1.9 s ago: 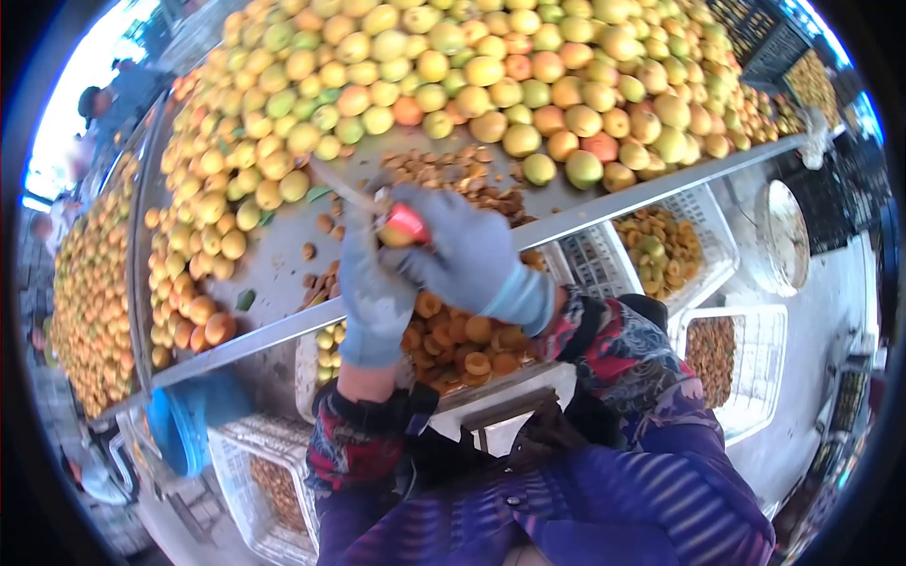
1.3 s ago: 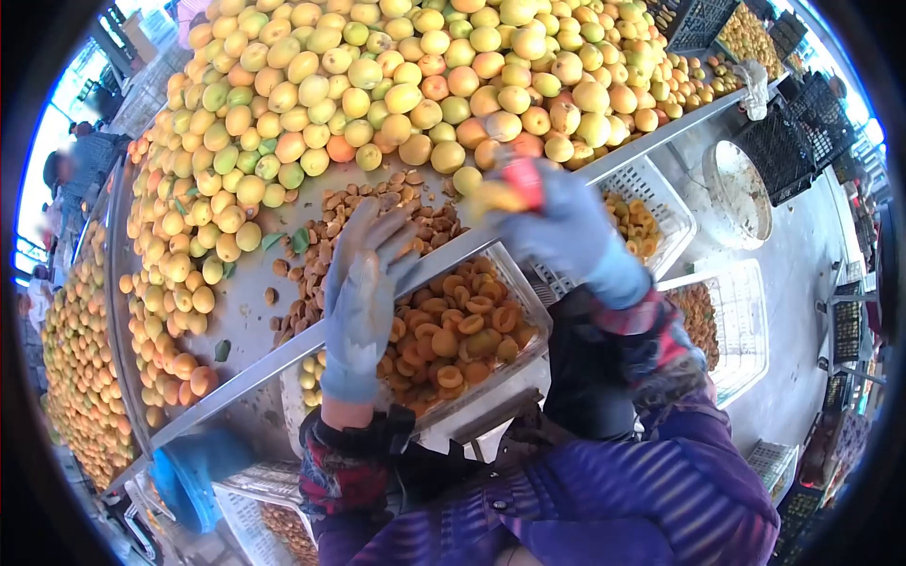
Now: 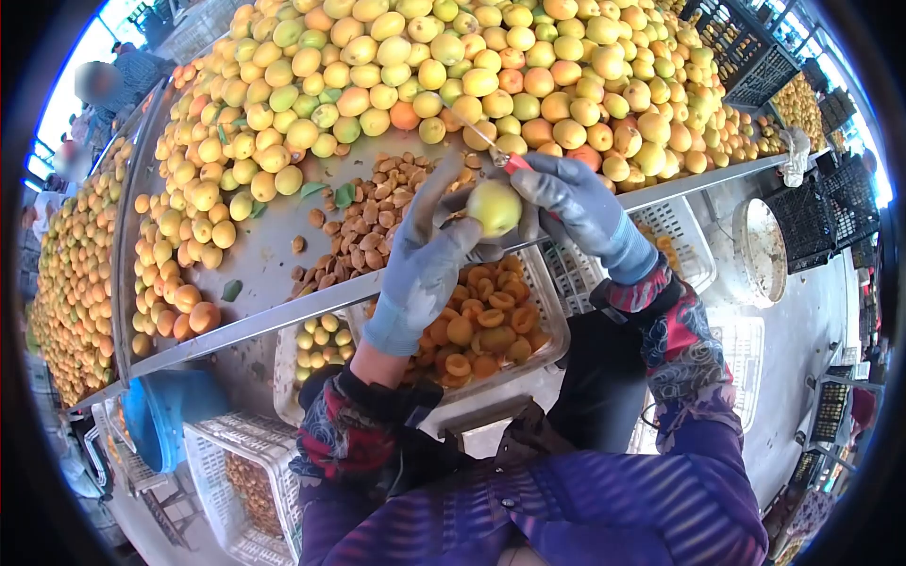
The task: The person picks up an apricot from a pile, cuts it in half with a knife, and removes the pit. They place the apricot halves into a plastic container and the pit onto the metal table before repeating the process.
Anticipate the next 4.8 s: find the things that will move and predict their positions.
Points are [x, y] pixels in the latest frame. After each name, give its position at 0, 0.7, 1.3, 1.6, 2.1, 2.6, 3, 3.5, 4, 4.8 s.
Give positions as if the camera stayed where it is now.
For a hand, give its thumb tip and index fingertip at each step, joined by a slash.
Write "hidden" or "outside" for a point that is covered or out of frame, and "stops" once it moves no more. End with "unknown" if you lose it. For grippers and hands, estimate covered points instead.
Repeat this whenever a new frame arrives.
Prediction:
red-handled curved knife: [501, 157] [538, 126] [487, 185] [470, 194] [505, 165] [490, 154] [486, 156] [482, 158] [472, 161] [468, 164]
yellow-green apricot: [493, 208] [469, 235] [254, 412] hidden hidden hidden hidden hidden hidden hidden
yellow-green apricot: hidden [507, 171] [230, 396] hidden hidden hidden hidden hidden hidden hidden
left hand: [458, 215]/[458, 170] [442, 205]/[450, 184] [228, 405]/[235, 386] [300, 406]/[304, 399] [197, 372]/[206, 360] [169, 257]/[152, 242] [168, 257]/[155, 246] [238, 202]/[231, 179] [248, 219]/[247, 197] [271, 183]/[291, 155]
right hand: [527, 170]/[513, 191] [528, 161]/[520, 143] [483, 216]/[470, 192] [472, 224]/[457, 205] [506, 195]/[497, 183] [493, 183]/[491, 169] [493, 188]/[493, 170] [492, 191]/[485, 176] [481, 189]/[481, 177] [476, 193]/[481, 176]

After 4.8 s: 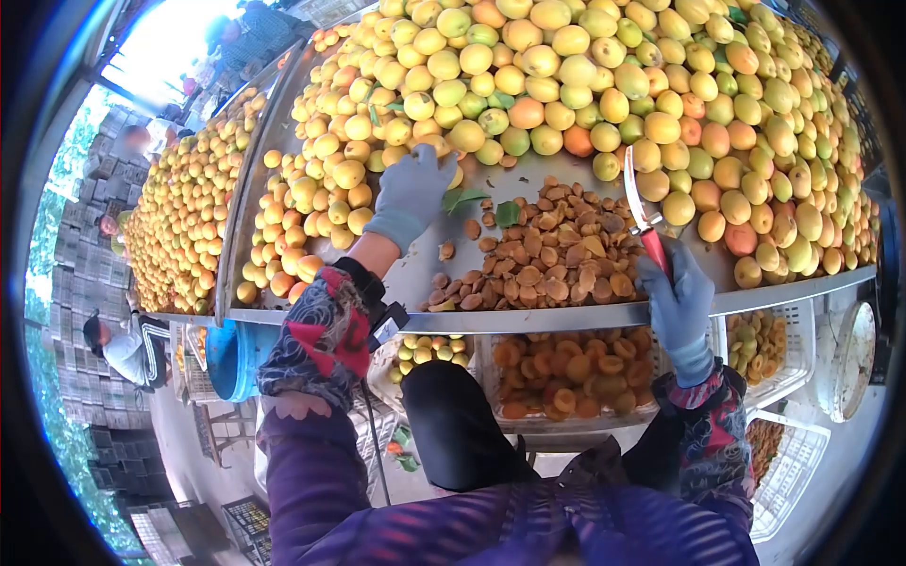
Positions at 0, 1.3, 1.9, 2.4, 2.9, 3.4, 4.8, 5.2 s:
red-handled curved knife: [646, 228] [659, 217] [643, 226] [641, 229] [639, 229] [690, 274] [858, 274] [781, 218]
handful of greenish apricots: [442, 166] [386, 392] hidden hidden hidden hidden hidden hidden
green leaves: [507, 214] [507, 214] [507, 214] [507, 214] [490, 211] [647, 296] hidden hidden
orange apricot: hidden [415, 195] [415, 195] [415, 195] [415, 195] [415, 195] [469, 173] [419, 199]
left hand: [427, 181]/[453, 157] [372, 388]/[381, 376] [389, 304]/[388, 284] [443, 216]/[454, 202] [486, 222]/[498, 210] [647, 309]/[656, 283] [460, 188]/[453, 172] [348, 178]/[332, 165]
right hand: [646, 263]/[654, 243] [662, 258]/[663, 232] [647, 265]/[649, 244] [640, 263]/[649, 246] [642, 265]/[651, 248] [669, 324]/[687, 286] [836, 289]/[838, 272] [756, 230]/[755, 220]

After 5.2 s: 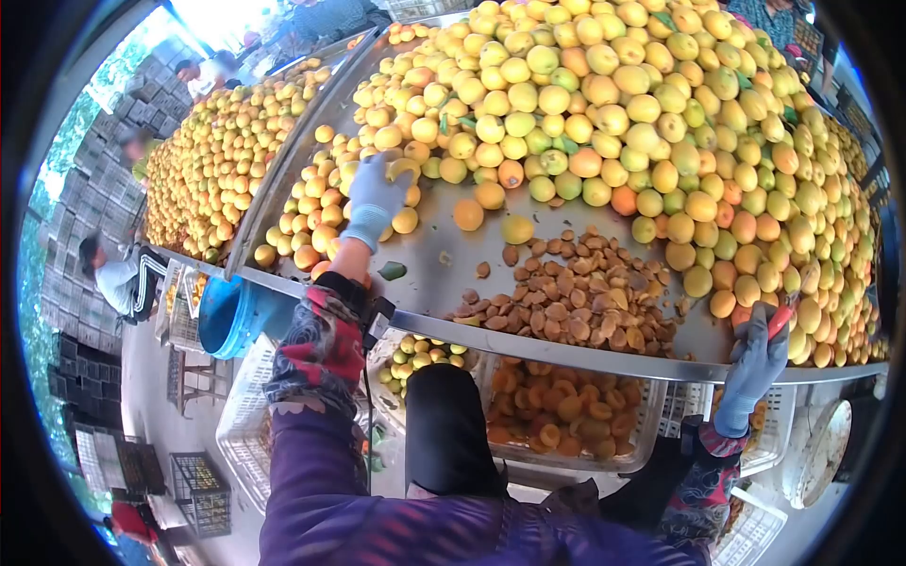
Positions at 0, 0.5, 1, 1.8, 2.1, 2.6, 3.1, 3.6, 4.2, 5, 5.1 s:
red-handled curved knife: [786, 307] [749, 299] [746, 291] [745, 287] [742, 282] [739, 281] [739, 276] [743, 276] [731, 270] [719, 268] [720, 269]
large yellow-green apricot: hidden hidden hidden hidden hidden [430, 236] [463, 255] stops
left hand: [407, 175]/[394, 158] [399, 120]/[388, 109] [416, 142]/[408, 135] [361, 162]/[344, 149] [363, 167]/[352, 161] [433, 189]/[422, 173] [396, 182]/[393, 162] [301, 197]/[293, 201] [404, 178]/[407, 171] [459, 210]/[440, 181] [486, 225]/[463, 187]
right hand: [763, 314]/[763, 304] [729, 302]/[732, 291] [723, 304]/[727, 291] [723, 302]/[727, 290] [722, 298]/[726, 286] [719, 302]/[728, 281] [722, 296]/[725, 281] [728, 296]/[729, 283] [715, 289]/[718, 280] [700, 295]/[702, 282] [700, 296]/[703, 284]

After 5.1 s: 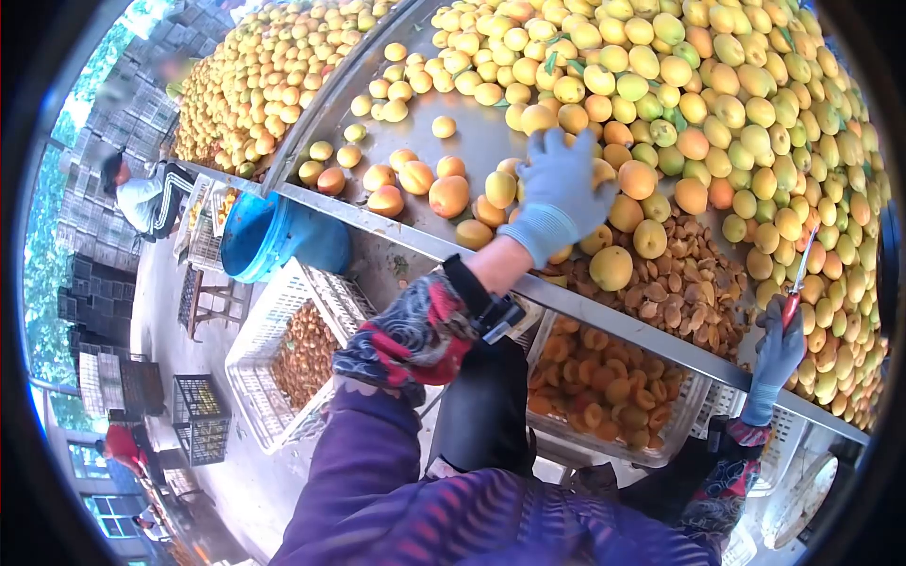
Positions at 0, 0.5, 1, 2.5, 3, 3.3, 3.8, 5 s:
red-handled curved knife: [796, 291] [805, 327] [807, 331] [792, 307] [787, 307] [784, 308] stops
left hand: [601, 181]/[583, 133] [504, 192]/[499, 169] [689, 226]/[691, 192] [361, 194]/[340, 176] [356, 164]/[340, 176] [349, 158]/[338, 165] [317, 160]/[318, 153] [329, 159]/[318, 140]
right hand: [774, 312]/[777, 301] [778, 334]/[785, 323] [778, 344]/[792, 324] [775, 329]/[774, 311] stops

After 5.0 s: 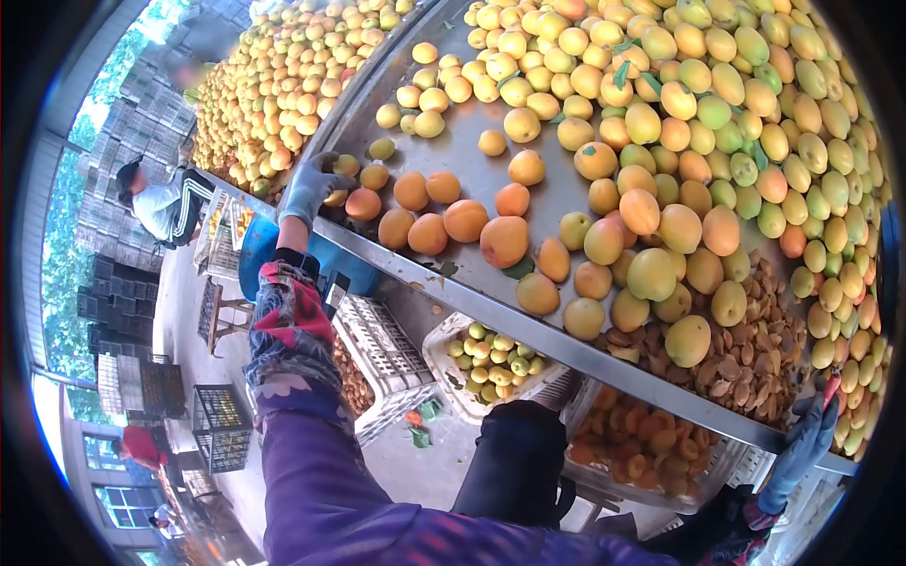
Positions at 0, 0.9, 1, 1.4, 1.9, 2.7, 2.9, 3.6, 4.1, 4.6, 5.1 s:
red-handled curved knife: [834, 376] [835, 371] [834, 371] [834, 370] [832, 367] [832, 362] [832, 360] [832, 365] [842, 386] [847, 398] [833, 405]
large yellow-green apricot: [651, 273] [651, 273] [651, 273] [651, 273] [651, 273] [651, 273] [651, 273] [651, 273] [680, 267] [789, 325] [813, 372]
left hand: [352, 180]/[339, 158] [382, 138]/[377, 141] [387, 137]/[379, 141] [465, 90]/[456, 84] [459, 132]/[458, 112] [555, 177]/[534, 146] [586, 185]/[561, 158] [595, 193]/[590, 155] [683, 293]/[691, 244] [799, 343]/[806, 315] [821, 419]/[832, 351]
right hand: [823, 407]/[828, 381] [824, 400]/[826, 380] [825, 401]/[827, 381] [824, 396]/[827, 376] [822, 396]/[823, 377] [820, 394]/[819, 381] [819, 394]/[818, 384] [817, 399]/[815, 389] [830, 415]/[824, 398] [840, 434]/[826, 409] [825, 436]/[805, 439]

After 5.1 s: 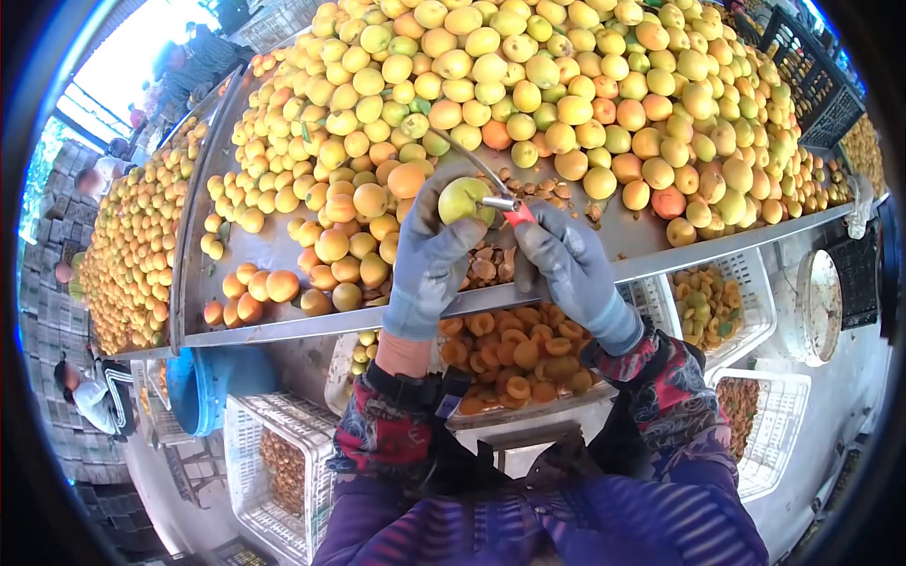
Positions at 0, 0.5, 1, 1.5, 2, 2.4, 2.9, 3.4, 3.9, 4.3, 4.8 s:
red-handled curved knife: [510, 204] [498, 213] [500, 204] [545, 169] [500, 228] [496, 230] [490, 224] [491, 223] [485, 233] [488, 233] [493, 232]
large yellow-green apricot: [466, 204] [463, 215] [469, 207] [438, 193] [443, 196] [449, 198] [453, 194] [453, 188] [444, 195] [444, 193] [451, 197]
left hand: [480, 223]/[467, 176] [479, 227]/[469, 186] [484, 215]/[475, 183] [410, 201]/[433, 167] [407, 202]/[447, 177] [417, 204]/[456, 180] [461, 205]/[444, 165] [428, 191]/[449, 168] [411, 184]/[439, 169] [399, 184]/[440, 177] [437, 188]/[457, 178]
right hand: [529, 229]/[519, 250] [505, 241]/[497, 257] [502, 230]/[500, 255] [551, 201]/[538, 219] [516, 252]/[520, 272] [508, 254]/[509, 266] [495, 248]/[500, 253] [491, 251]/[509, 253] [488, 257]/[510, 260] [485, 260]/[509, 261] [492, 257]/[512, 258]

